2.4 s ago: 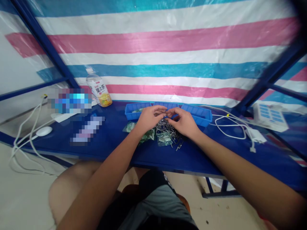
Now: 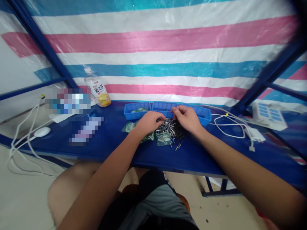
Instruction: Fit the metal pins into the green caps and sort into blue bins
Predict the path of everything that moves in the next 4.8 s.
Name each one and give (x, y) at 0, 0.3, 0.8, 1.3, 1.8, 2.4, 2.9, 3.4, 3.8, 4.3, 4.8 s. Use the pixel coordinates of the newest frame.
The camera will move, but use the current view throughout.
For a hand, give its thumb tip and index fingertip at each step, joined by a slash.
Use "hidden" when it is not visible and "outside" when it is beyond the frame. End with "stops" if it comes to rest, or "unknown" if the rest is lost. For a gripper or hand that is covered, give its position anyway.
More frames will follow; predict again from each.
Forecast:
left hand: (162, 121)/(166, 122) (163, 116)/(168, 112) (163, 116)/(169, 109) (166, 115)/(168, 109) (165, 115)/(170, 109) (165, 114)/(168, 112) (165, 114)/(168, 114) (166, 114)/(170, 109) (165, 113)/(171, 111) (164, 115)/(165, 114) (165, 117)/(166, 114)
right hand: (172, 107)/(175, 118) (170, 112)/(169, 113) (168, 116)/(167, 114) (170, 118)/(169, 114) (171, 114)/(170, 114) (171, 114)/(169, 114) (171, 116)/(169, 115) (172, 116)/(166, 108) (171, 114)/(170, 113) (169, 115)/(168, 114) (170, 117)/(168, 117)

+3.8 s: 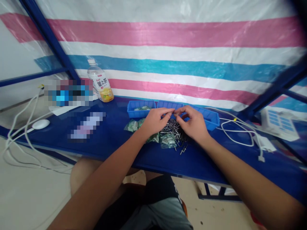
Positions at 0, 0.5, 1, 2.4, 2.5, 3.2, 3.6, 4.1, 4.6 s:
thin metal pin: (174, 113) (172, 114) (172, 115) (174, 111) (174, 112) (180, 106) hidden hidden hidden
left hand: (171, 114)/(178, 112) (170, 115)/(170, 114) (170, 117)/(171, 115) (169, 115)/(171, 113) (170, 115)/(173, 112) (168, 107)/(168, 101) (170, 108)/(170, 103) (171, 110)/(172, 104) (172, 111)/(173, 105)
right hand: (177, 115)/(176, 114) (175, 116)/(174, 115) (176, 119)/(174, 118) (180, 114)/(174, 109) (181, 114)/(173, 110) (178, 109)/(176, 117) (184, 123)/(186, 124) (186, 143)/(186, 128) (189, 136)/(185, 132)

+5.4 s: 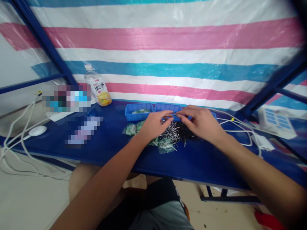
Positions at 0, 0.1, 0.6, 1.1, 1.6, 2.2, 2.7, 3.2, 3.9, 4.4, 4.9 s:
thin dark metal pin: (175, 114) (174, 115) (176, 120) (176, 120) (176, 117) (173, 117) (173, 120) (173, 112) (175, 116) (171, 115) (172, 117)
left hand: (173, 119)/(176, 113) (173, 119)/(176, 115) (174, 122)/(177, 122) (174, 122)/(177, 121) (173, 121)/(177, 115) (170, 118)/(171, 117) (169, 122)/(171, 122) (173, 115)/(171, 111) (174, 118)/(180, 114) (169, 117)/(170, 115) (168, 119)/(171, 118)
right hand: (181, 117)/(175, 117) (178, 117)/(172, 117) (180, 123)/(178, 122) (178, 125)/(175, 120) (179, 121)/(177, 119) (176, 121)/(174, 119) (175, 123)/(175, 122) (180, 120)/(173, 112) (178, 118)/(176, 117) (175, 120)/(173, 116) (175, 119)/(175, 119)

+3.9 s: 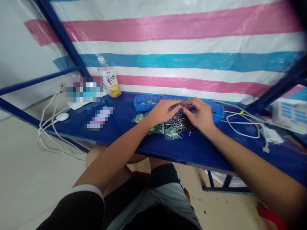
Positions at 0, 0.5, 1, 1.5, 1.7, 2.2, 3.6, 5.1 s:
left hand: (180, 107)/(186, 104) (175, 106)/(177, 104) (174, 109)/(177, 107) (178, 104)/(178, 98) (179, 103)/(180, 102) (177, 108)/(184, 103) (175, 108)/(180, 106) (175, 111)/(178, 109)

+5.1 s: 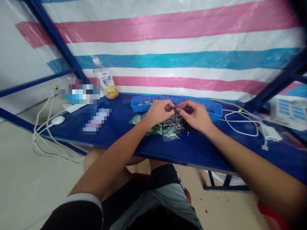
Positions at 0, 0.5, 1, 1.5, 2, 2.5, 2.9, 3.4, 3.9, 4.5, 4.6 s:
thin dark metal pin: (175, 108) (178, 105) (179, 107) (190, 105) hidden hidden hidden hidden hidden hidden hidden
silver metal pin: hidden hidden hidden hidden hidden (173, 116) (175, 112) (178, 105) stops
left hand: (172, 112)/(175, 110) (174, 106)/(178, 106) (176, 108)/(180, 103) (174, 107)/(177, 101) (174, 107)/(177, 101) (174, 108)/(177, 103) (174, 108)/(177, 102) (179, 114)/(183, 103) (175, 107)/(177, 100) (176, 107)/(177, 99) (173, 104)/(175, 97)
right hand: (177, 109)/(177, 109) (181, 109)/(180, 109) (179, 111)/(180, 110) (189, 108)/(186, 107) (175, 122)/(172, 124) (176, 120)/(173, 121) (178, 117)/(174, 116) (180, 106)/(183, 102) (180, 108)/(183, 104) (176, 112)/(179, 105) (176, 111)/(179, 104)

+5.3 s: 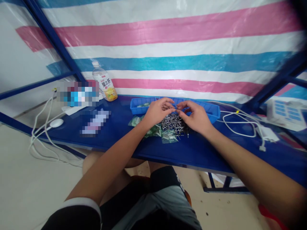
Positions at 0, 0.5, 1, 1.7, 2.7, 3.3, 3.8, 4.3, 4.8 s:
left hand: (174, 111)/(174, 104) (176, 113)/(176, 105) (177, 108)/(179, 105) (173, 109)/(172, 107) (177, 111)/(177, 103) (175, 110)/(180, 107) (173, 112)/(174, 111) (176, 110)/(175, 103) (175, 121)/(177, 116)
right hand: (178, 111)/(178, 108) (177, 116)/(178, 109) (182, 110)/(181, 106) (178, 112)/(175, 109) (178, 117)/(179, 111) (177, 113)/(177, 110) (181, 112)/(173, 104) (178, 113)/(177, 114) (180, 104)/(182, 113)

